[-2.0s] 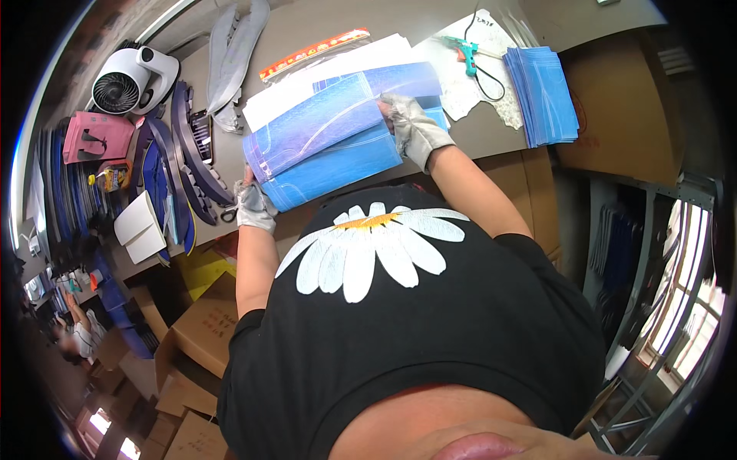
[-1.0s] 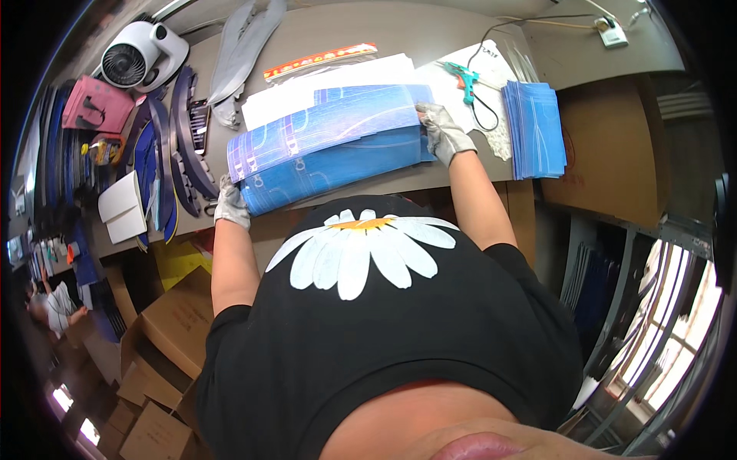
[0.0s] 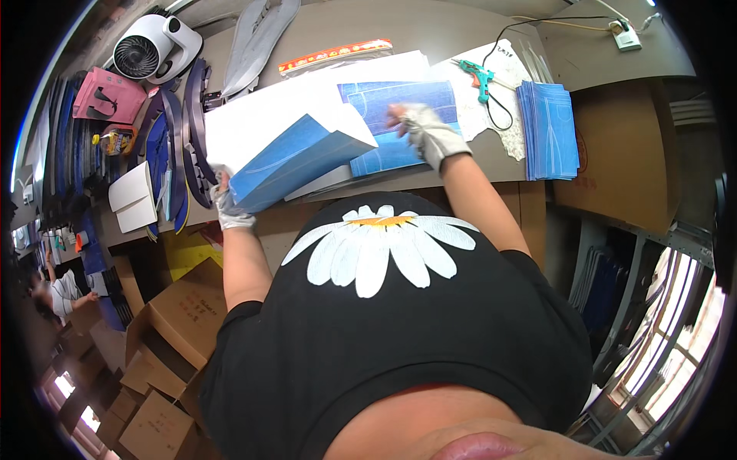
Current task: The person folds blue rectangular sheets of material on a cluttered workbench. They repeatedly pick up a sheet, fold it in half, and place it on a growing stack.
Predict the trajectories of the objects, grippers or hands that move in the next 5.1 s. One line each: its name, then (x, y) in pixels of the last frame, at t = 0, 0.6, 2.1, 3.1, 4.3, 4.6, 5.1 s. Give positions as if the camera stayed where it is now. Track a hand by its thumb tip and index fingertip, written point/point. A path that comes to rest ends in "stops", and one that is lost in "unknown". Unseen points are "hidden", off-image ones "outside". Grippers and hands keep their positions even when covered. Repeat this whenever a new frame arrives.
bundle of blue denim-print sheets: (288, 152) (315, 171) (261, 177) (245, 192) (272, 135) (270, 129) (270, 129)
left hand: (221, 174)/(244, 169) (255, 186)/(261, 185) (217, 204)/(241, 177) (212, 213)/(220, 202) (267, 132)/(246, 102) (327, 154)/(331, 108) (369, 145)/(340, 108)
right hand: (388, 106)/(391, 122) (359, 138)/(365, 136) (314, 155)/(320, 167) (302, 185)/(294, 170) (309, 174)/(315, 170) (433, 111)/(453, 92) (439, 108)/(453, 104)

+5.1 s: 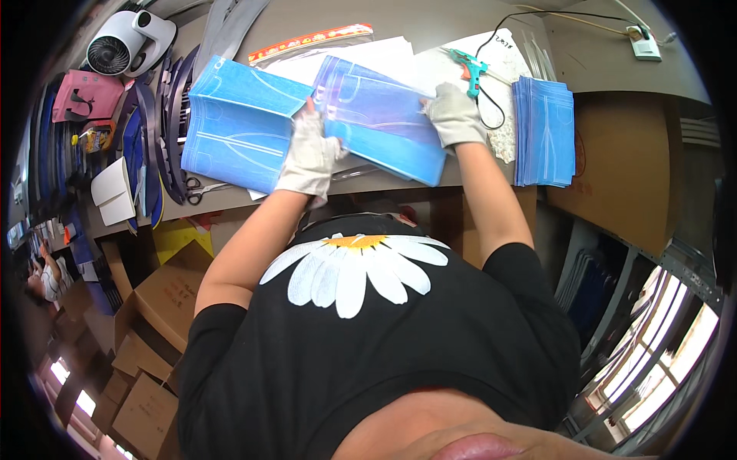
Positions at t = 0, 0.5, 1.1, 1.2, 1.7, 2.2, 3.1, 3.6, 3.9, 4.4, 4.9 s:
bundle of blue and purple denim-print sheets: (380, 118) (373, 118) (369, 112) (368, 110) (366, 111) (366, 108) (362, 119) (372, 105) (381, 120) (408, 102) (595, 114)
left hand: (342, 141)/(312, 100) (366, 135)/(348, 96) (359, 140)/(364, 107) (366, 141)/(369, 107) (372, 146)/(375, 117) (369, 138)/(362, 106) (354, 187)/(348, 148) (356, 122)/(320, 97) (366, 127)/(341, 110) (372, 122)/(380, 117) (409, 132)/(399, 116)
right hand: (424, 102)/(441, 98) (427, 139)/(422, 149) (411, 152)/(424, 125) (404, 147)/(420, 115) (387, 134)/(393, 104) (385, 130)/(396, 100) (370, 70)/(382, 41) (391, 189)/(399, 156) (424, 170)/(447, 153) (453, 168)/(452, 152) (598, 186)/(598, 183)

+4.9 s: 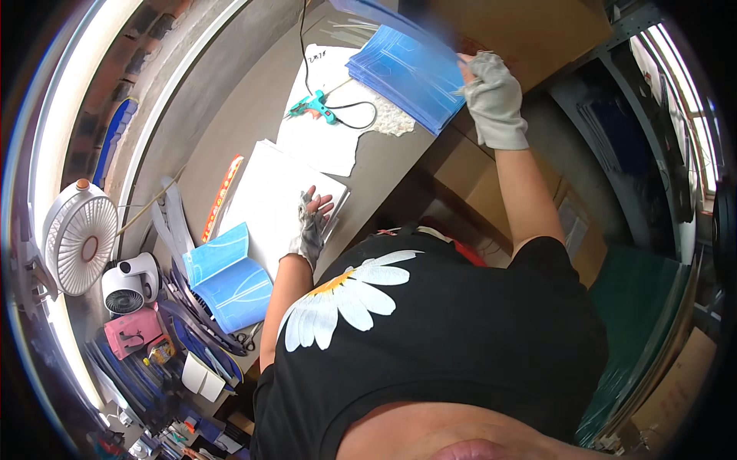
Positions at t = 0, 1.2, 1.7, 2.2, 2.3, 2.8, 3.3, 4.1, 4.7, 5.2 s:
bundle of blue denim-print sheets: (228, 276) (236, 277) (234, 282) (222, 291) (222, 286) (268, 240) (263, 244) (247, 242) (246, 243) (266, 259)
left hand: (318, 197)/(312, 189) (229, 291)/(212, 298) (242, 310)/(245, 312) (225, 320)/(224, 302) (225, 316)/(225, 296) (249, 257)/(242, 250) (267, 261)/(235, 258) (249, 276)/(233, 265) (252, 275)/(243, 262) (271, 303)/(262, 278)
right hand: (460, 65)/(460, 61) (421, 118)/(420, 105) (247, 268)/(240, 240) (237, 265)/(238, 247) (240, 259)/(242, 255) (289, 214)/(290, 195) (289, 226)/(275, 204) (269, 217)/(268, 212) (279, 209)/(267, 206) (261, 203)/(255, 212)

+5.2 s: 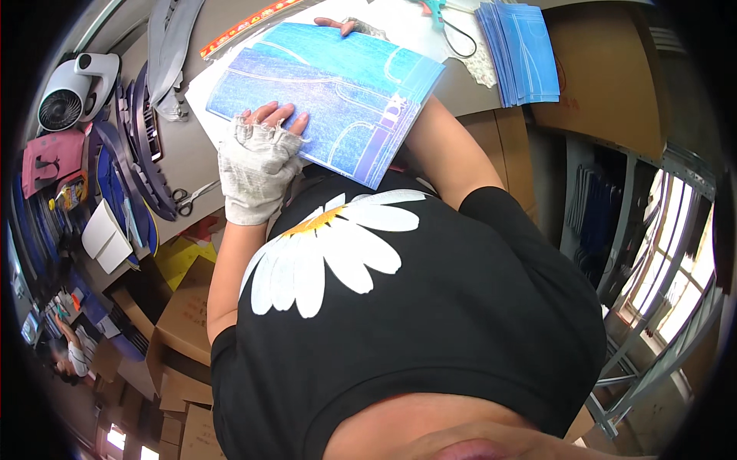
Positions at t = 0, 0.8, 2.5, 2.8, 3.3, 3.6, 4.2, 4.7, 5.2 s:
bundle of blue denim-print sheets: (322, 98) (331, 109) (316, 78) (298, 97) (300, 112) (307, 117) (273, 112) (306, 77) (315, 88)
left hand: (286, 156)/(306, 116) (301, 158)/(318, 129) (274, 86)/(272, 70) (275, 154)/(287, 119) (273, 177)/(283, 145) (276, 176)/(284, 145) (249, 161)/(253, 127) (263, 136)/(253, 103) (254, 61)/(246, 56)
right hand: (353, 38)/(334, 42) (411, 50)/(375, 35) (386, 35)/(372, 4) (424, 48)/(400, 53) (422, 90)/(413, 83) (429, 93)/(420, 92) (397, 58)/(382, 41) (396, 72)/(373, 66) (336, 12)/outside

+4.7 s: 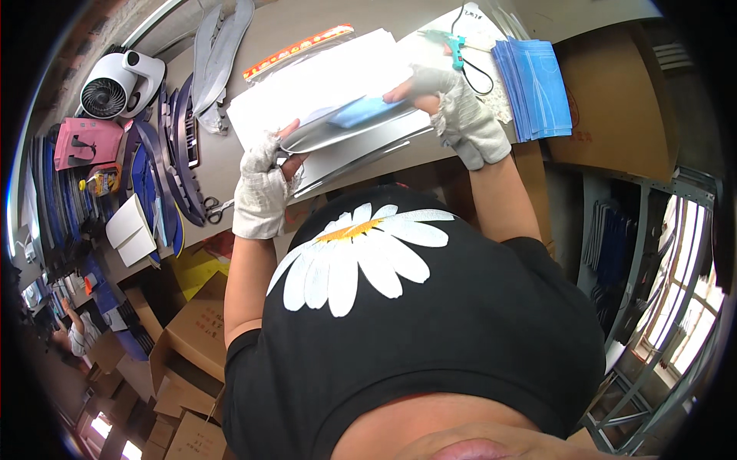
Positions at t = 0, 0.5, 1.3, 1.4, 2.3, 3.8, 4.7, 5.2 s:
bundle of blue denim-print sheets: (340, 103) (346, 118) (337, 109) (336, 113) (338, 115) (327, 109) (332, 111) (329, 120)
left hand: (299, 153)/(293, 122) (293, 88)/(285, 82) (347, 127)/(347, 99) (346, 128)/(346, 100) (347, 129)/(342, 100) (340, 158)/(320, 130) (325, 112)/(299, 84) (284, 82)/(283, 71)
right hand: (415, 103)/(396, 97) (366, 49)/(371, 27) (348, 125)/(353, 95) (347, 127)/(355, 98) (348, 99)/(362, 72) (355, 132)/(360, 102) (368, 137)/(381, 111) (379, 145)/(378, 151)

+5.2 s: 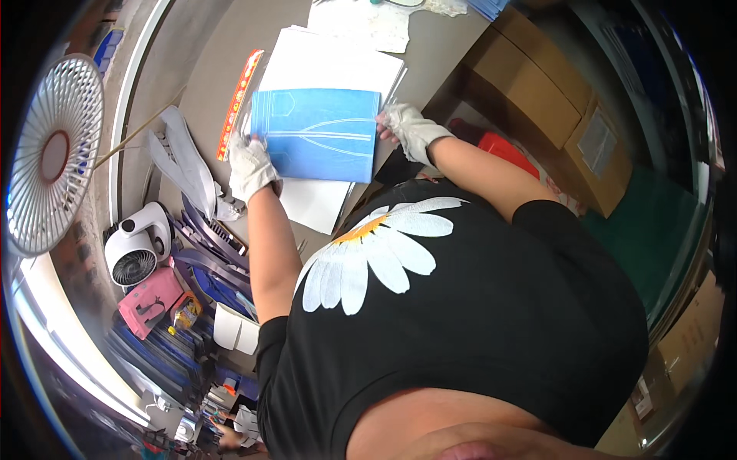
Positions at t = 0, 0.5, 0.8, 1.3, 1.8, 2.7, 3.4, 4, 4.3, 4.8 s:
bundle of blue denim-print sheets: (314, 135) (317, 148) (315, 147) (311, 146) (307, 146) (304, 149) (306, 148) (302, 176) (306, 176) (309, 177)
bundle of blue denim-print sheets: hidden hidden hidden hidden hidden hidden hidden (349, 72) (353, 38) (339, 51)
left hand: (251, 139)/(243, 132) (274, 191)/(263, 185) (274, 197)/(264, 191) (273, 199)/(269, 194) (276, 195)/(268, 195) (275, 201)/(268, 197) (277, 201)/(275, 205) (272, 232)/(269, 229) (278, 222)/(272, 226) (286, 231)/(281, 223)
right hand: (372, 119)/(376, 124) (356, 106)/(359, 110) (346, 113)/(350, 114) (345, 108)/(350, 107) (338, 98)/(349, 97) (329, 93)/(335, 94) (326, 92)/(333, 89) (363, 26)/(371, 21) outside/(398, 2) (337, 118)/(342, 121)

